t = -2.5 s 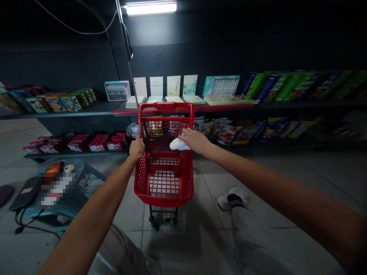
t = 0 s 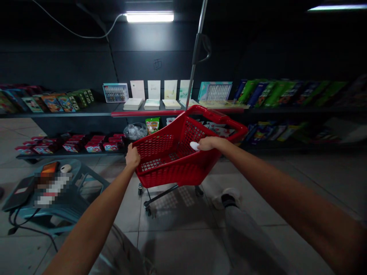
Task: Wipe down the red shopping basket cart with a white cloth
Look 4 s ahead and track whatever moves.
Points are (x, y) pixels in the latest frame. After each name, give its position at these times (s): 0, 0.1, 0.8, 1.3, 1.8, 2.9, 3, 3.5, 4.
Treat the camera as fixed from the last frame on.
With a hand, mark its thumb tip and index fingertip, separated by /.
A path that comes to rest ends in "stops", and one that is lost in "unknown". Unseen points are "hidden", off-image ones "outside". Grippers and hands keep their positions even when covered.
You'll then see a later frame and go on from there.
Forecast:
red shopping basket cart: (177, 155) (178, 155) (178, 154) (179, 151) (177, 149) stops
white cloth: (195, 146) (181, 151) (181, 151) (194, 139) (175, 148) (197, 154) (180, 161) (178, 162) (203, 151)
left hand: (136, 154)/(139, 151) (137, 154)/(140, 151) (137, 151)/(137, 145) (150, 149)/(152, 148) unknown
right hand: (199, 145)/(203, 146) (178, 156)/(181, 158) (183, 154)/(182, 154) (199, 140)/(200, 141) (175, 153)/(173, 151) (188, 158)/(192, 152) (170, 165)/(174, 159) (180, 169)/(172, 163) (193, 157)/(201, 152)

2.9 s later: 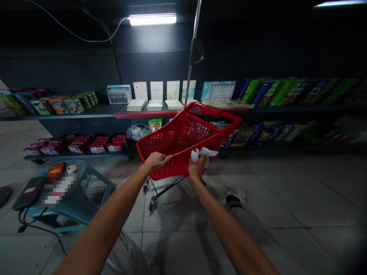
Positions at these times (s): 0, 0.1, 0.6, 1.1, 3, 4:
white cloth: (202, 154) (184, 161) (182, 163) (207, 151) (193, 167) (177, 152)
left hand: (172, 157)/(165, 166) (173, 156)/(165, 166) (171, 155)/(163, 166) (171, 155)/(164, 165) (166, 158)/(158, 165) (160, 149)/(155, 155)
right hand: (192, 159)/(196, 153) (175, 165)/(178, 159) (184, 169)/(176, 163) (198, 158)/(206, 153) (194, 167)/(194, 166) (181, 152)/(179, 144)

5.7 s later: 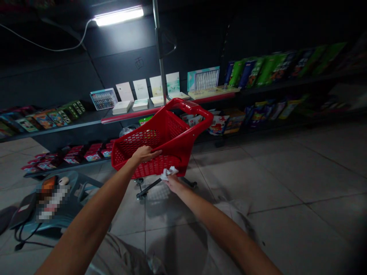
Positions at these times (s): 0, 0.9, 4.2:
red shopping basket cart: (159, 146) (156, 147) (150, 151)
white cloth: hidden (197, 148) (175, 125)
left hand: (161, 151)/(151, 158) (156, 150)/(147, 160) (126, 153)/(125, 150)

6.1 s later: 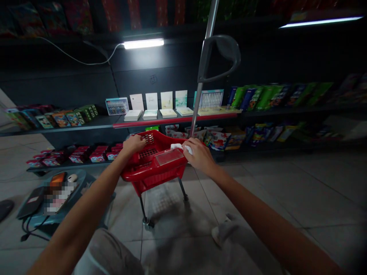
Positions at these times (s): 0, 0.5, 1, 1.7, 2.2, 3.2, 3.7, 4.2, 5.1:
red shopping basket cart: (156, 161) (155, 160) (155, 156) (149, 159) (142, 158) (152, 159) (157, 158) (164, 155) (167, 152)
white cloth: (181, 147) (200, 128) (197, 97) (175, 138) (149, 150) (166, 154) (189, 156) (206, 155) (158, 167)
left hand: (144, 141)/(141, 143) (158, 157)/(153, 156) (150, 153)/(149, 150) (133, 153)/(136, 150) (102, 147)/(110, 144) (153, 157)/(144, 160) (155, 155)/(145, 158) (160, 153)/(148, 156) (167, 151)/(156, 153)
right hand: (184, 148)/(181, 151) (215, 132)/(219, 129) (201, 86)/(199, 78) (179, 132)/(176, 128) (153, 150)/(150, 144) (163, 158)/(158, 153) (187, 159)/(183, 151) (207, 157)/(213, 152) (158, 177)/(155, 167)

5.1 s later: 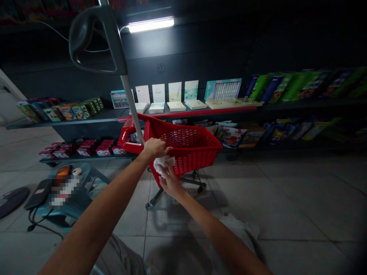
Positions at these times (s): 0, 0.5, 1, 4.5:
white cloth: (163, 164) (183, 160) (214, 148) (168, 183)
right hand: (163, 176)/(159, 164) (189, 166)/(182, 161) (207, 156)/(209, 152) (170, 180)/(173, 177)

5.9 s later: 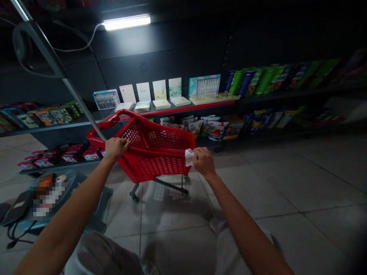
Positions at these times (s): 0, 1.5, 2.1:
red shopping basket cart: (149, 150) (139, 154) (139, 154)
white cloth: (190, 157) (182, 164) (166, 184)
left hand: (129, 140)/(126, 145) (140, 166)/(137, 170) (142, 164)/(138, 168)
right hand: (194, 155)/(191, 153) (182, 165)/(180, 161) (163, 185)/(166, 179)

